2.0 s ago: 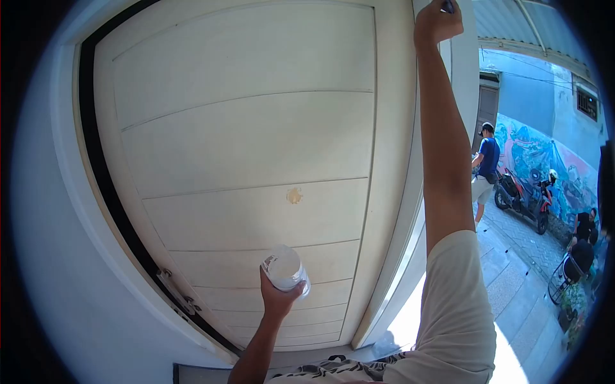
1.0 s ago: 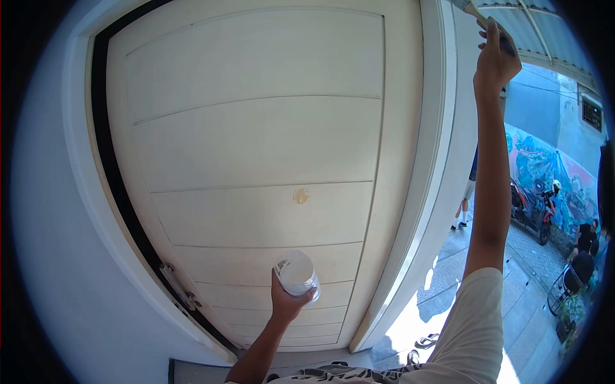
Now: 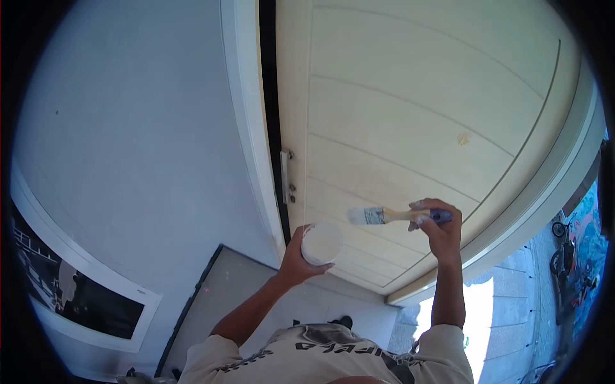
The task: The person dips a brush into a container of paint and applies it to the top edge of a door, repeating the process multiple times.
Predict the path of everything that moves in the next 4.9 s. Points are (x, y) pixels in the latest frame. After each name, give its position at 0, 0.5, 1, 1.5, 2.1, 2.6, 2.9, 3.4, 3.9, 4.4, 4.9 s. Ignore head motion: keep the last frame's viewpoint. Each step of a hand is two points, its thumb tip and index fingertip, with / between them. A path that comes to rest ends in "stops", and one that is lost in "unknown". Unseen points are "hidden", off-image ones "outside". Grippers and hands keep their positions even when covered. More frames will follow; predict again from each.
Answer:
plastic paint container: (322, 244) (283, 273) (278, 280) (280, 278) (287, 276) (275, 268) (273, 258) (295, 222) (285, 188) (262, 160) (235, 151)
paintbrush with wooden, purple-tipped handle: (396, 215) (295, 272) (284, 285) (298, 274) (299, 279) (287, 267) (299, 257) (328, 234) (318, 187) outside outside
left hand: (333, 267)/(316, 228) (294, 296)/(269, 252) (296, 301)/(269, 261) (291, 301)/(268, 260) (296, 299)/(277, 256) (285, 288)/(263, 249) (285, 281)/(261, 241) (305, 245)/(285, 206) (297, 208)/(278, 175) (267, 181)/(260, 146) (238, 170)/(235, 139)
right hand: (414, 219)/(412, 205) (299, 277)/(301, 266) (287, 291)/(286, 280) (299, 282)/(303, 269) (301, 288)/(302, 278) (290, 271)/(293, 262) (310, 250)/(311, 244) (343, 245)/(343, 234) (334, 197)/(330, 189) outside outside

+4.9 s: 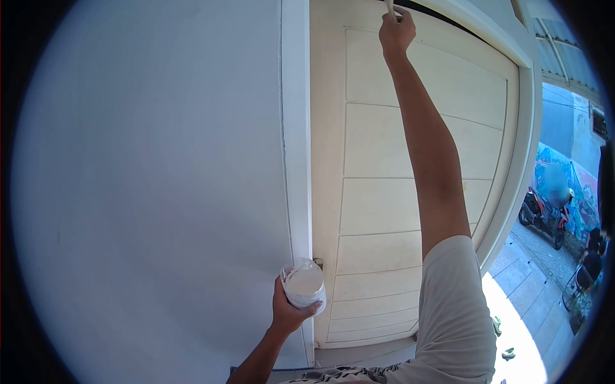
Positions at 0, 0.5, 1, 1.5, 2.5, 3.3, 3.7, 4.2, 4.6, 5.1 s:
plastic paint container: (304, 285) (296, 284) (306, 282) (316, 280) (321, 278) (333, 280) stops
paintbrush with wooden, purple-tipped handle: (391, 10) (350, 8) (402, 15) (442, 26) (441, 22) (460, 33) (469, 38) (479, 45) (470, 43) (458, 40)
right hand: (388, 15)/(394, 9) (345, 3)/outside (394, 13)/(402, 10) (434, 35)/(441, 34) (435, 28)/(440, 26) (447, 36)/(452, 34) (400, 16)/(399, 12) (470, 51)/(476, 52) (395, 29)/(394, 24) (452, 47)/(456, 43)

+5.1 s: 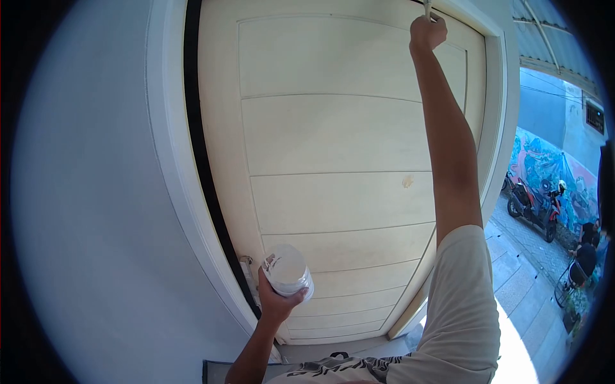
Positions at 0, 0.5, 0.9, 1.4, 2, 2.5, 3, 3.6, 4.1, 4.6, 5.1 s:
plastic paint container: (287, 272) (287, 272) (287, 273) (287, 274) (286, 277) (279, 282) (273, 293) (263, 283) (262, 280) (254, 275) (256, 273)
paintbrush with wooden, purple-tipped handle: (428, 10) (440, 14) (449, 18) (418, 79) (340, 206) (345, 265) (299, 273) (251, 248) (245, 249) (242, 259) (244, 256)
left hand: (306, 291)/(275, 260) (306, 291)/(275, 260) (304, 292)/(276, 260) (301, 293)/(279, 260) (287, 301)/(283, 263) (270, 305)/(284, 267) (264, 313)/(280, 272) (260, 304)/(268, 260) (257, 302)/(266, 257) (250, 302)/(256, 253) (251, 298)/(257, 251)
right hand: (422, 17)/(427, 14) outside (445, 30)/(449, 27) (327, 11)/(326, 8) (347, 226)/(346, 213) (340, 287)/(348, 278) (322, 278)/(328, 270) (253, 249)/(261, 242) (244, 252)/(252, 243) (241, 263)/(247, 257) (241, 260)/(249, 254)

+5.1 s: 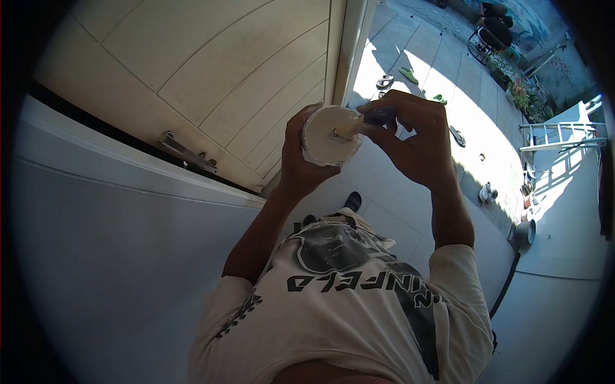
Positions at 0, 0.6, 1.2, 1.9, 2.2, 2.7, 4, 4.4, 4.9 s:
plastic paint container: (330, 136) (329, 131) (326, 128) (326, 124) (325, 125) (324, 127) (334, 88) (278, 118) (200, 160)
paintbrush with wooden, purple-tipped handle: (357, 125) (350, 123) (342, 123) (344, 119) (342, 123) (344, 124) (368, 74) (294, 84) hidden
left hand: (343, 165)/(313, 111) (343, 156)/(312, 107) (344, 152)/(314, 105) (342, 150)/(311, 102) unknown
right hand: (361, 132)/(363, 116) (354, 133)/(356, 117) (346, 131)/(350, 116) (346, 127)/(350, 111) (345, 131)/(350, 115) (348, 130)/(351, 114) (394, 83)/(382, 68) (322, 80)/(308, 83) unknown

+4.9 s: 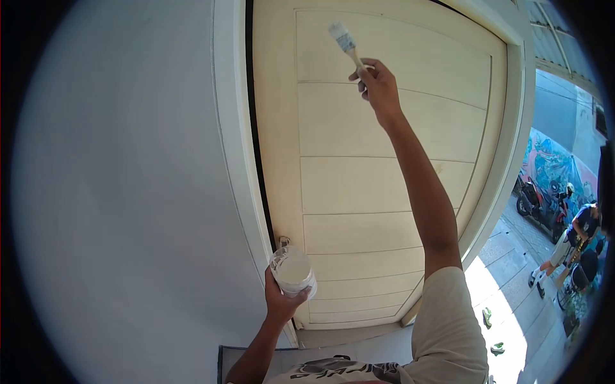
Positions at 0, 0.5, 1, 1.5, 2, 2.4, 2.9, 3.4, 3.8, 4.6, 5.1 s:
paintbrush with wooden, purple-tipped handle: (353, 54) (412, 6) (379, 4) (447, 13) (444, 7) (441, 3) outside outside outside outside outside
right hand: (360, 70)/(357, 65) (404, 3)/outside outside (439, 20)/(445, 21) outside (435, 12)/(440, 12) outside outside outside outside outside

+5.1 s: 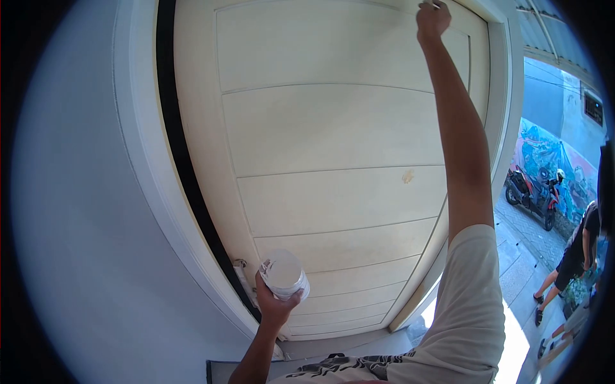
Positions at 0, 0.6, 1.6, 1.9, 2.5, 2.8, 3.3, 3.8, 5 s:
plastic paint container: (284, 276) (285, 274) (282, 271) (274, 283) (280, 312) (289, 332) (302, 351) (304, 347) (292, 270)
paintbrush with wooden, purple-tipped handle: (432, 5) (477, 10) (298, 199) (274, 223) (281, 265) (293, 300) (310, 327) (310, 331) (309, 240)
left hand: (302, 292)/(271, 265) (303, 292)/(270, 261) (306, 279)/(260, 273) (296, 286)/(254, 286) (302, 312)/(258, 323) (309, 328)/(270, 347) (315, 343)/(288, 370) (315, 336)/(290, 363) (311, 272)/(269, 273)
right hand: (420, 1)/outside (466, 13)/(470, 13) (309, 212)/(301, 206) (289, 225)/(279, 222) (285, 253)/(277, 249) (293, 293)/(284, 293) (312, 323)/(300, 319) (315, 329)/(305, 326) (321, 232)/(312, 236)

